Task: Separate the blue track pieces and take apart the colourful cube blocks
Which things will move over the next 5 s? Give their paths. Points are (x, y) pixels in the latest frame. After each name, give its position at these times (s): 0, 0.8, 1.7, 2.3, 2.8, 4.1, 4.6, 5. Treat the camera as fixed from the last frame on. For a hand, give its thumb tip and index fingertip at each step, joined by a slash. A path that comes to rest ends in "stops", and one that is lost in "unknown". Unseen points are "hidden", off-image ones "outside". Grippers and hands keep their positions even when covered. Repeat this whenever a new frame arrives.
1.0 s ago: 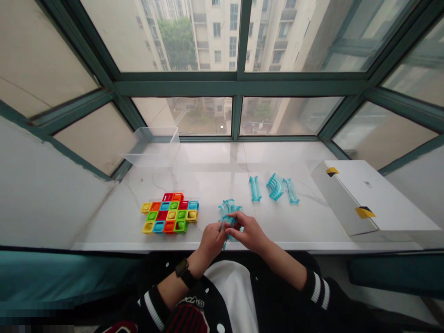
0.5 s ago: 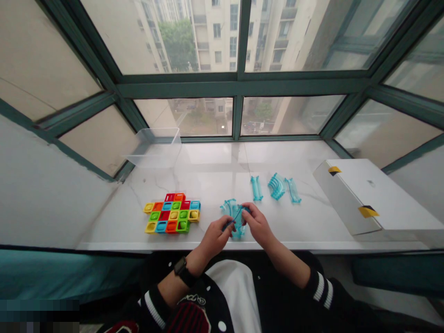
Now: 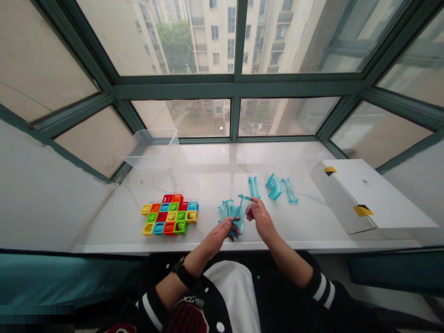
wavy translucent blue track piece: (241, 205) (226, 207) (301, 183) (290, 187) stops
curved translucent blue track piece: (224, 209) (224, 209) (224, 209) (224, 209) (224, 209) (224, 209) (224, 209) (224, 218)
left hand: (231, 221)/(239, 220) (227, 220)/(227, 209) (212, 223)/(213, 217) (212, 223)/(214, 218) (212, 224)/(214, 218) (221, 221)/(222, 219) (219, 222)/(221, 223) (218, 224)/(221, 226)
right hand: (253, 203)/(248, 201) (239, 224)/(239, 213) (299, 194)/(307, 194) (291, 193)/(297, 193) (290, 194)/(296, 195) (239, 228)/(237, 215) (237, 230)/(232, 223) (237, 229)/(233, 224)

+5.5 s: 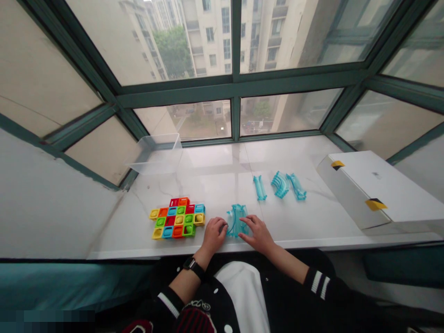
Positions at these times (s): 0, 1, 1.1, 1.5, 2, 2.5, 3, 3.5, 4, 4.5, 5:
curved translucent blue track piece: (232, 220) (222, 212) (222, 211) (226, 211) (235, 208) (238, 205) (268, 189) (284, 177) stops
left hand: (226, 226)/(228, 227) (222, 221)/(222, 223) (221, 221)/(220, 222) (224, 222)/(224, 222) (233, 221)/(232, 221) (236, 218)/(238, 217) (260, 206)/(264, 200) (286, 196)/(286, 183) (286, 194)/(283, 182) stops
right hand: (240, 234)/(239, 219) (236, 235)/(232, 220) (235, 234)/(232, 219) (241, 229)/(238, 218) (238, 230)/(234, 223) (246, 223)/(241, 221) (272, 207)/(268, 204) (291, 190)/(288, 188) (288, 188)/(285, 187) stops

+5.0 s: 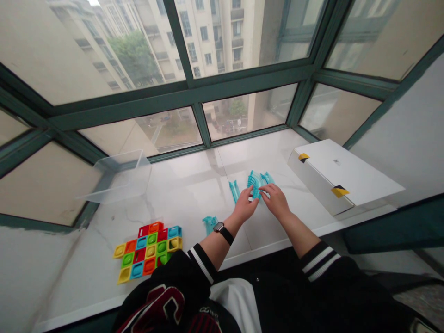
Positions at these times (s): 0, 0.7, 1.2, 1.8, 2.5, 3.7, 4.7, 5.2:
straight translucent blue track piece: (208, 224) (208, 224) (208, 224) (211, 234) (209, 234) (200, 222) (214, 223) (227, 235)
left hand: (259, 198)/(255, 186) (233, 204)/(229, 191) (197, 244)/(198, 239) (215, 255)/(215, 243) (207, 251)/(212, 246) (205, 250)/(206, 248) (213, 245)/(215, 243) (220, 249)/(222, 251)
right hand: (262, 192)/(258, 190) (263, 193)/(261, 184) (261, 221)/(259, 218) (224, 253)/(215, 236) (225, 251)/(215, 237) (218, 235)/(213, 225) (215, 245)/(219, 247) (231, 216)/(229, 236)

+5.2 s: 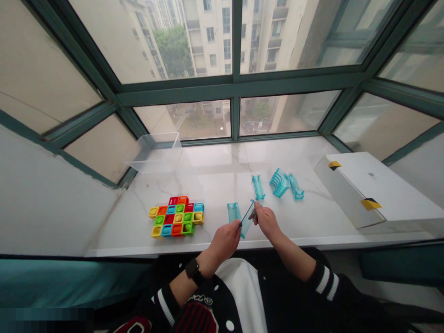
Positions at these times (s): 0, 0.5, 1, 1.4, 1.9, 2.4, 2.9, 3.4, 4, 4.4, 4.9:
straight translucent blue track piece: (247, 218) (244, 208) (245, 200) (251, 194) (258, 185) stops
left hand: (240, 228)/(241, 231) (237, 222)/(238, 223) (244, 213)/(245, 217) (252, 209)/(252, 203) (261, 198)/(260, 192) (260, 201)/(259, 193) (260, 203)/(259, 193) (259, 204)/(259, 194) (259, 204)/(259, 194) (260, 204)/(259, 194) (260, 200)/(257, 193)
right hand: (255, 201)/(250, 220) (241, 225)/(241, 216) (248, 219)/(249, 222) (260, 210)/(259, 201) (269, 201)/(263, 195) (266, 195)/(261, 190) stops

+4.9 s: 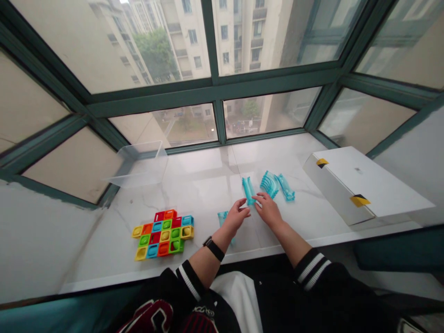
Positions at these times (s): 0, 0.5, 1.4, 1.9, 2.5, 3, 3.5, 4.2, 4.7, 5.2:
curved translucent blue track piece: hidden (230, 228) (231, 222) (229, 219) (228, 220) (228, 219) (230, 217) (231, 222) (236, 222) (250, 207)
straight translucent blue track piece: (223, 218) (223, 218) (221, 231) (219, 228) (217, 226) (218, 227) (217, 227) (217, 227) (218, 227) (216, 221)
left hand: (251, 208)/(247, 199) (211, 230)/(213, 240) (227, 246)/(228, 234) (225, 243)/(225, 231) (222, 242)/(225, 231) (221, 239)/(221, 233) (223, 241)/(222, 237) (221, 239)/(221, 233) (220, 239)/(220, 232) (227, 232)/(229, 226)
right hand: (256, 203)/(252, 198) (254, 230)/(249, 222) (237, 248)/(229, 232) (238, 246)/(230, 229) (239, 244)/(232, 229) (240, 243)/(233, 229) (241, 241)/(232, 226) (243, 231)/(238, 220) (250, 231)/(243, 229) (263, 221)/(258, 219)

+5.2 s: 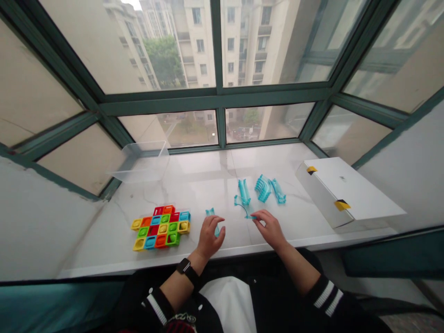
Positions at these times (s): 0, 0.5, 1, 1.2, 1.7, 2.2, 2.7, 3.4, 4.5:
curved translucent blue track piece: (243, 205) (265, 187) stops
left hand: (222, 227)/(224, 222) (261, 216)/(263, 202) (268, 200)/(267, 189) (267, 199)/(266, 188) (266, 199)/(265, 188) (266, 200)/(265, 188) (265, 200)/(261, 188) stops
right hand: (254, 219)/(251, 217) (270, 203)/(267, 200) (273, 191)/(270, 189) (271, 191)/(268, 189) (270, 191)/(267, 189) (270, 191)/(266, 189) (271, 195)/(273, 187) (269, 195)/(267, 196) (269, 196)/(268, 198)

